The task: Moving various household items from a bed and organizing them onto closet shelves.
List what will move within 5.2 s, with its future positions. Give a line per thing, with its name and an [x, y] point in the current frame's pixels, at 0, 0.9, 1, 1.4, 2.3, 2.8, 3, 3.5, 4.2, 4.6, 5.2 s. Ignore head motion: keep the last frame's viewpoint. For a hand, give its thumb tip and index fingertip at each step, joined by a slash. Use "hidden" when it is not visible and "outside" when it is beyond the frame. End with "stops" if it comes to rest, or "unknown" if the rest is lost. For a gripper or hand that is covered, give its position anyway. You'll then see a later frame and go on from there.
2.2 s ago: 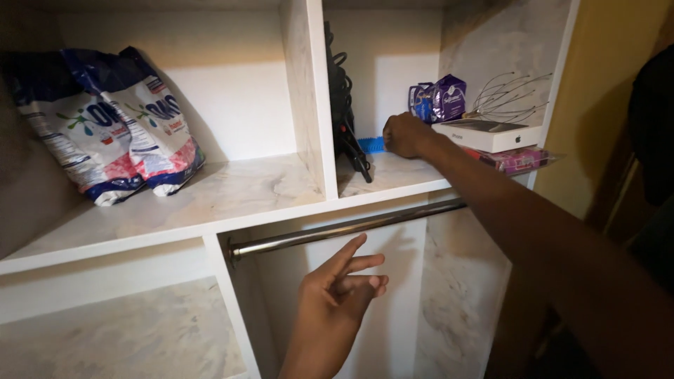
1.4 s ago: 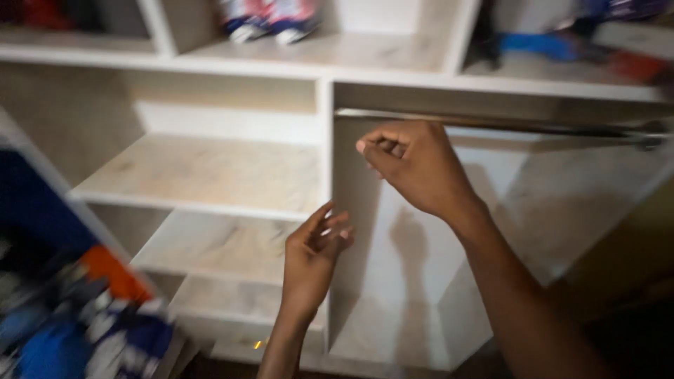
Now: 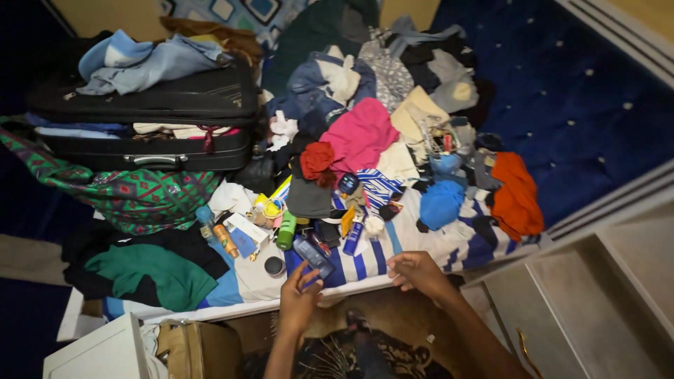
green olive oil spray can: [286, 231] [286, 231] [286, 231] [286, 231] [286, 231] [286, 231] [288, 226] [277, 211] [272, 269] [271, 281] [280, 268]
crumpled red cloth: [316, 159] [319, 147] [320, 152] [335, 179] [384, 197] stops
left hand: [320, 280]/[306, 260] [307, 214]/[295, 207] [306, 216]/[295, 210] [309, 214]/[299, 213] [314, 235]/[303, 231] [301, 253]/[292, 251] [294, 262]/[288, 261] [279, 267]/[273, 265] [286, 269]/[264, 261] [287, 278]/[262, 268] [287, 267]/[274, 254]
right hand: [388, 259]/[385, 265] [326, 156]/[334, 149] [325, 157]/[333, 143] [366, 189]/[364, 188] [312, 191]/[316, 197] [306, 231]/[295, 226] [300, 236]/[281, 234] [280, 220]/[269, 203] [261, 220]/[261, 227] [260, 224]/[248, 210] [265, 223]/[268, 211]

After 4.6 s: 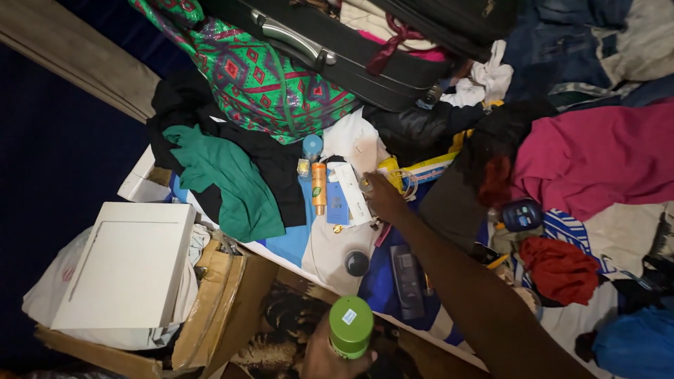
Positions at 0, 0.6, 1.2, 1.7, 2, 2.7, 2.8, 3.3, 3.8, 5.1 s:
green olive oil spray can: [350, 328] [376, 344] [387, 353] [354, 342] [337, 347] [331, 345] [329, 342] [330, 329] [336, 330] [358, 314]
peach perfume bottle with gold nozzle: [368, 184] [392, 229] [364, 294] [331, 294] [315, 305] [311, 305] [309, 302] [308, 289] [314, 299] [334, 276]
small white box with blue passport: [347, 195] [347, 195] [347, 195] [344, 195] [338, 209] [342, 212] [342, 209] [332, 217] stops
white cap: [353, 140] [353, 140] [353, 140] [353, 140] [353, 140] [353, 140] [353, 140] [353, 140] [345, 142] [468, 161]
left hand: [375, 357]/[348, 303] [391, 366]/[380, 319] [405, 373]/[387, 304] [376, 367]/[359, 320] [362, 365]/[348, 329] [356, 368]/[338, 321] [355, 359]/[339, 320] [325, 300]/[305, 286] [331, 311]/[303, 293] [354, 295]/[326, 270]
right hand: [368, 200]/[364, 174] [387, 241]/[401, 221] [361, 311]/[355, 276] [349, 218]/[361, 202] [357, 218]/[365, 222] [356, 236]/[358, 235] [359, 236]/[358, 236] [360, 186]/[366, 167] [347, 173]/[349, 151] [508, 163]/[538, 128]

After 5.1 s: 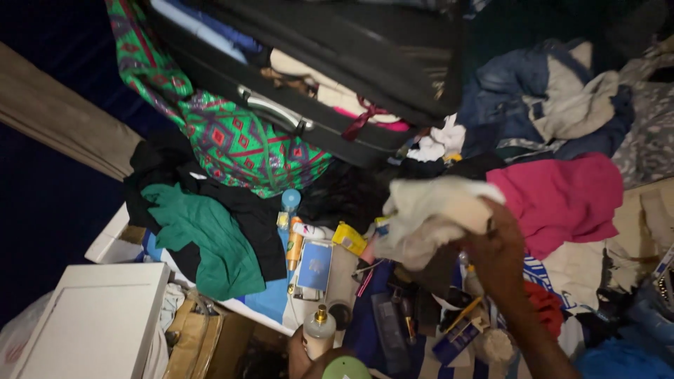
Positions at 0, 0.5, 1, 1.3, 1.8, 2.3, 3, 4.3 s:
green olive oil spray can: [347, 371] [357, 377] outside outside outside outside outside outside
peach perfume bottle with gold nozzle: [319, 332] [329, 343] [339, 355] [336, 352] [330, 346] [322, 344] [318, 346] [339, 351]
white cap: [434, 216] [496, 17] [470, 117] stops
small yellow packet: [350, 239] [350, 239] [350, 239] [350, 239] [339, 238] [348, 255] [341, 264] [341, 264]
white charger with coiled cable: [384, 243] [384, 243] [384, 243] [384, 243] [384, 243] [384, 243] [401, 245] [407, 247]
right hand: [467, 217]/[485, 188] [560, 26]/outside [485, 139]/[477, 128] [415, 215]/[407, 208] [343, 251]/[336, 227] [342, 293]/[326, 277] [399, 261]/[392, 244] [397, 284]/[383, 275]

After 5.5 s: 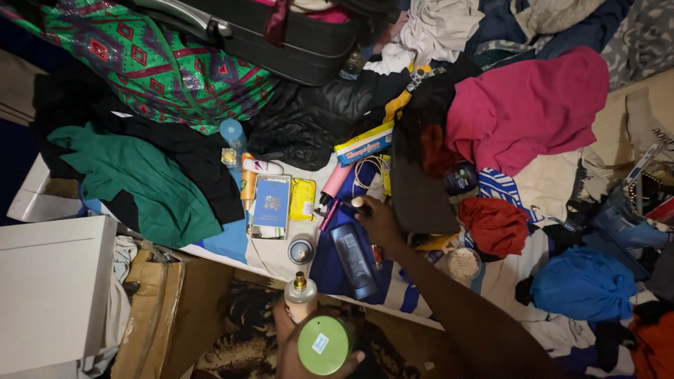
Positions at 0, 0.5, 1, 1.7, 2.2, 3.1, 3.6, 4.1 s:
green olive oil spray can: [324, 344] [348, 340] outside hidden hidden hidden hidden hidden
peach perfume bottle with gold nozzle: [301, 297] [311, 290] outside hidden hidden hidden hidden hidden
left hand: [360, 354]/[337, 324] [409, 366]/[306, 283] outside unknown
right hand: [355, 216]/[356, 198] outside/[356, 303] outside unknown

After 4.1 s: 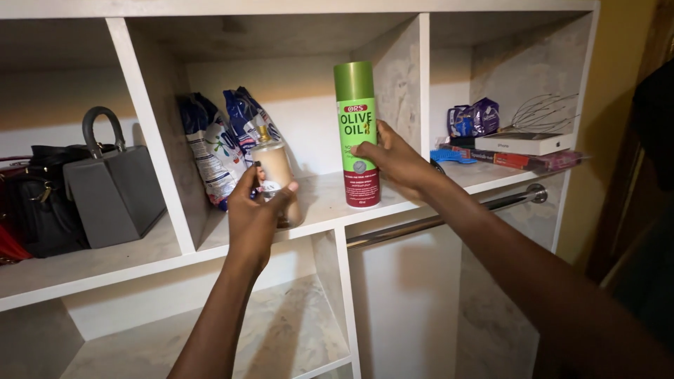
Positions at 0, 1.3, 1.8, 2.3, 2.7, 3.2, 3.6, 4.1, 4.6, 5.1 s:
green olive oil spray can: [358, 135] [346, 134] [343, 132] [342, 132] [348, 127] stops
peach perfume bottle with gold nozzle: [277, 184] [277, 185] [277, 188] [278, 187] [279, 190] [278, 186] [293, 175] [314, 163] [321, 153] [328, 152]
left hand: [299, 184]/[271, 164] [297, 206]/[266, 173] [302, 208]/[275, 181] [300, 211]/[274, 184] [299, 213]/[272, 185] [303, 210]/[277, 184] [308, 203]/[286, 187] [319, 173]/[305, 166] [324, 161]/[313, 155] [328, 158]/[319, 155]
right hand: [346, 152]/[364, 119] [344, 155]/[358, 106] [339, 156]/[361, 109] [348, 151]/[347, 105] [358, 175]/[341, 164] [327, 163]/[312, 157] [332, 154]/[315, 152] [367, 149]/[349, 146] [379, 172]/[361, 167] [362, 171]/[349, 174]

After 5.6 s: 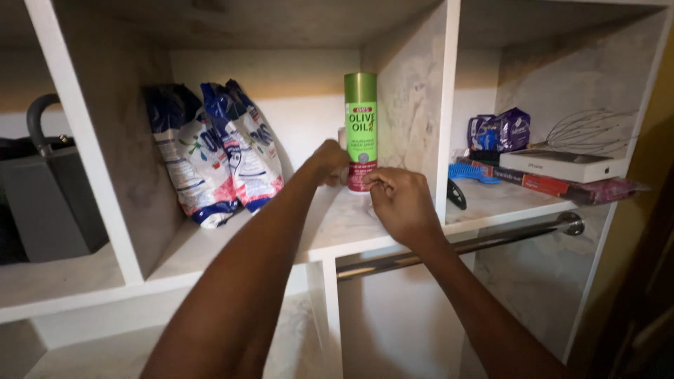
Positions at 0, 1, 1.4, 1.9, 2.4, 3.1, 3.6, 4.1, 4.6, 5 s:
left hand: [348, 155]/[343, 151] outside unknown
right hand: [380, 180]/[365, 182] outside unknown

